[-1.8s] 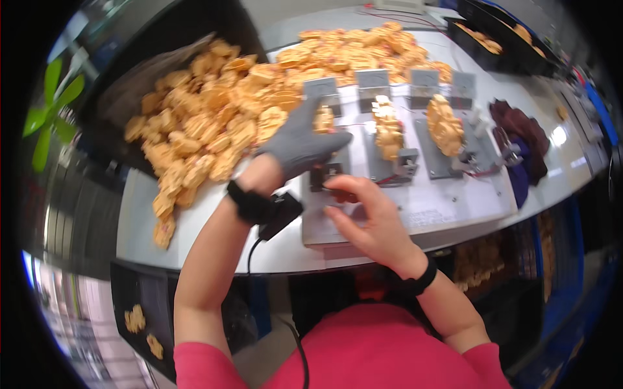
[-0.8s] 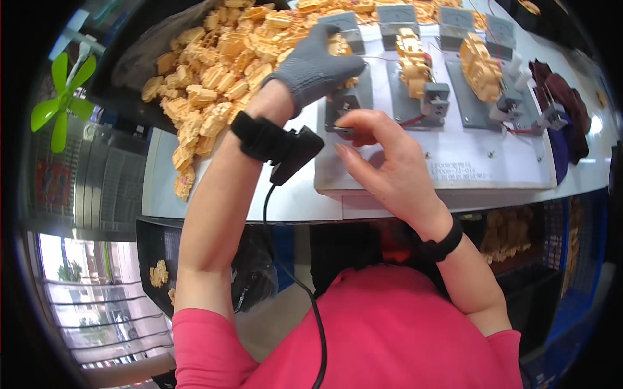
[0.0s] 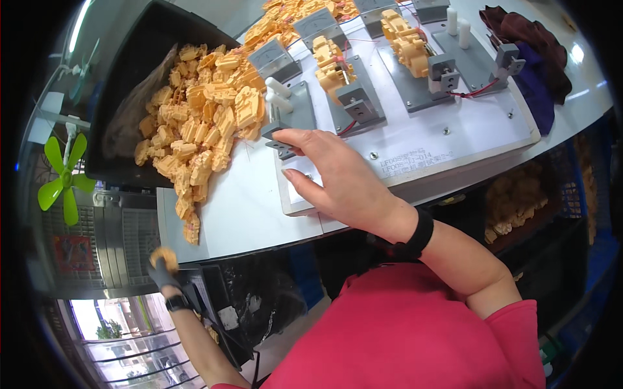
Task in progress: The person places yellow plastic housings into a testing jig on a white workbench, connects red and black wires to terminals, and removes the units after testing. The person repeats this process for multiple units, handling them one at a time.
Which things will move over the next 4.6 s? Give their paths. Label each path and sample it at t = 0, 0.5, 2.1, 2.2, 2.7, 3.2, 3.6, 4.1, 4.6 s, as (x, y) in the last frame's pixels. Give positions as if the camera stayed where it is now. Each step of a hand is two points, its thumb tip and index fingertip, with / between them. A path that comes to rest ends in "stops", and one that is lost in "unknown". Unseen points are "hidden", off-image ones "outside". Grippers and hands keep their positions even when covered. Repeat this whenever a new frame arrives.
yellow plastic housing: (165, 260) (201, 327) stops
left hand: (160, 257)/(153, 254) (201, 197)/(186, 181) (290, 177)/(289, 153) (293, 176)/(291, 152) (302, 174)/(291, 145) (310, 173)/(292, 141) (314, 172)/(292, 141) unknown
right hand: (293, 174)/(282, 134) (343, 166)/(337, 129) (381, 163)/(379, 154) (383, 161)/(381, 154) (389, 160)/(387, 153) (406, 157)/(401, 148) stops

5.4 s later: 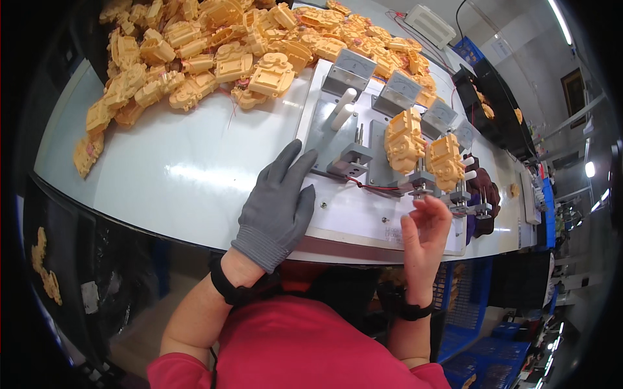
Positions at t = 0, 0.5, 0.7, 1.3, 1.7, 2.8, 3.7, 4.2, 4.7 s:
yellow plastic housing: (404, 142) (404, 142) (404, 142) (475, 124) (41, 172) (70, 293) stops
left hand: (306, 191)/(309, 150) (306, 132)/(318, 87) (390, 130)/(415, 93) (396, 90)/(428, 97) (42, 182)/(33, 161) (296, 182)/(294, 145) (300, 184)/(305, 150) (301, 182)/(304, 148) unknown
right hand: (401, 219)/(425, 197) (388, 196)/(417, 175) (394, 200)/(423, 178) (397, 205)/(409, 192) (394, 208)/(412, 185) (422, 232)/(426, 227) stops

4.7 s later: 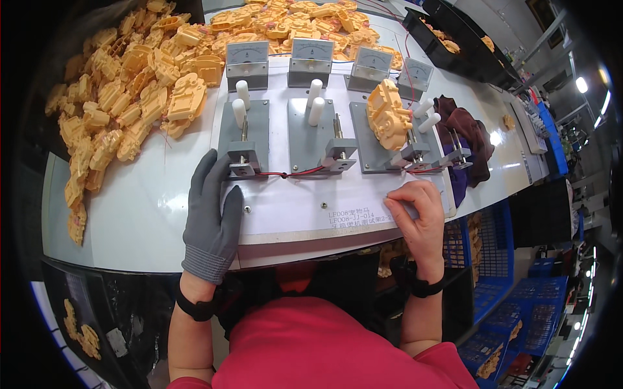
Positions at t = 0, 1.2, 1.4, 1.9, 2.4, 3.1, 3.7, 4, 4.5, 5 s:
yellow plastic housing: (388, 115) (411, 65) (414, 57) (74, 308) (95, 336) stops
yellow plastic housing: hidden hidden hidden (81, 165) (95, 153) (121, 187) (235, 221) (194, 207) (156, 200) (120, 167)
right hand: (388, 202)/(393, 197) (384, 175)/(399, 168) (389, 175)/(399, 167) (399, 177)/(408, 162) (415, 172)/(424, 157) (416, 177)/(433, 157) (256, 263)/(249, 208) (265, 215)/(278, 159) (281, 175)/(286, 146) (285, 171)/(289, 133)

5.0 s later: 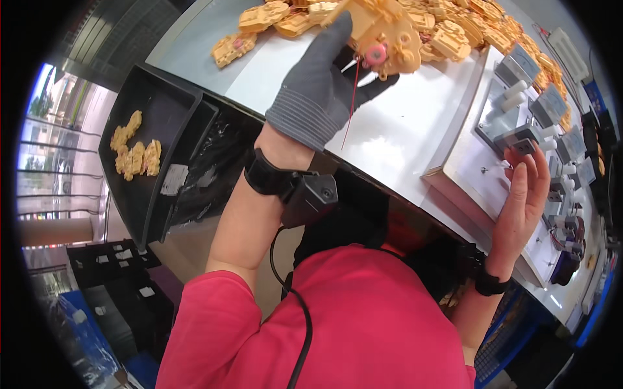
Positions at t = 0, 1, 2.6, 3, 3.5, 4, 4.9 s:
yellow plastic housing: (378, 34) (387, 70) (459, 53) (511, 74) (517, 97) stops
yellow plastic housing: (234, 49) (234, 49) (234, 49) (234, 49) (234, 49) (244, 44) (348, 87)
left hand: (340, 20)/(363, 24) (382, 56)/(433, 73) (463, 32)/(457, 44) (525, 80)/(502, 36) (533, 92)/(499, 55) (249, 56)/(228, 32) (336, 114)/(336, 86)
right hand: (520, 167)/(531, 144) (500, 171)/(519, 146) (493, 172)/(504, 149) (493, 173)/(506, 149) (495, 167)/(514, 144) (496, 174)/(502, 169) (474, 170)/(481, 163)

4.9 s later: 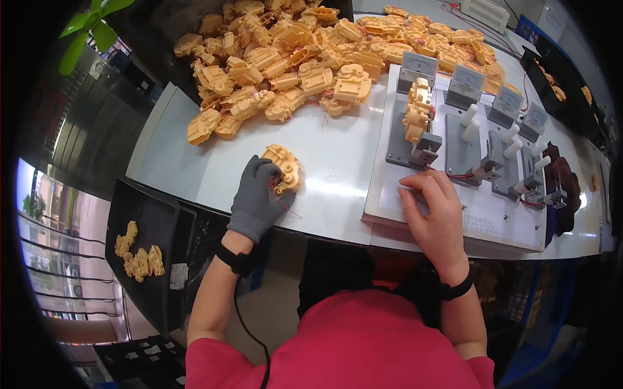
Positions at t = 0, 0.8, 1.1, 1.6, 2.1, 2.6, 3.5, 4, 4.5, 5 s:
yellow plastic housing: (282, 168) (269, 156) (277, 152) (361, 148) (426, 140) (431, 129) (478, 117) (476, 130) stops
yellow plastic housing: (351, 84) (351, 84) (351, 84) (351, 84) (351, 84) (351, 84) (351, 84) (351, 84) (351, 84) (349, 108)
yellow plastic housing: (336, 104) (336, 104) (336, 104) (336, 104) (336, 104) (336, 104) (336, 104) (336, 104) (336, 104) (330, 129)
left hand: (285, 191)/(275, 170) (269, 169)/(260, 148) (258, 167)/(270, 155) (318, 167)/(348, 155) (372, 140)/(398, 119) (379, 116)/(404, 93) (459, 154)/(491, 119) (411, 118)/(429, 64) (325, 116)/(322, 76) (328, 139)/(330, 103)
right hand: (404, 194)/(408, 186) (402, 193)/(406, 187) (471, 200)/(480, 185) (481, 186)/(489, 165) (475, 192)/(480, 176) (473, 197)/(481, 184) (472, 196)/(480, 181) (485, 192)/(502, 174) (481, 194)/(492, 188) (472, 196)/(485, 186)

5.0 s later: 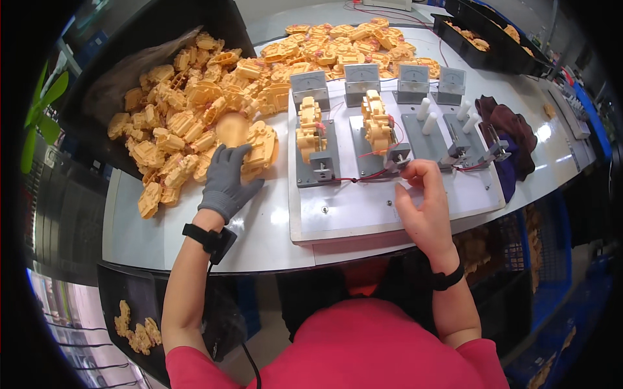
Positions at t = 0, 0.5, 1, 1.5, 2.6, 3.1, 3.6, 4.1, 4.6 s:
yellow plastic housing: (260, 148) (268, 172) (272, 183) (246, 178) (324, 244) (312, 253) (278, 260) (282, 256) (276, 258)
yellow plastic housing: (251, 172) (257, 194) hidden hidden (232, 191) stops
left hand: (255, 181)/(246, 147) (266, 200)/(255, 175) (284, 216)/(279, 182) (254, 192)/(246, 178) (322, 267)/(327, 223) (302, 272)/(314, 233) (284, 277)/(293, 241) (301, 276)/(305, 240) (296, 279)/(301, 242)
right hand: (398, 188)/(407, 173) (397, 206)/(399, 200) (399, 202)/(400, 195) (399, 203)/(399, 198) (387, 236)/(386, 200) (382, 119)/(380, 104) (362, 125)/(375, 123) (376, 128)/(385, 125) (385, 118)/(394, 103)

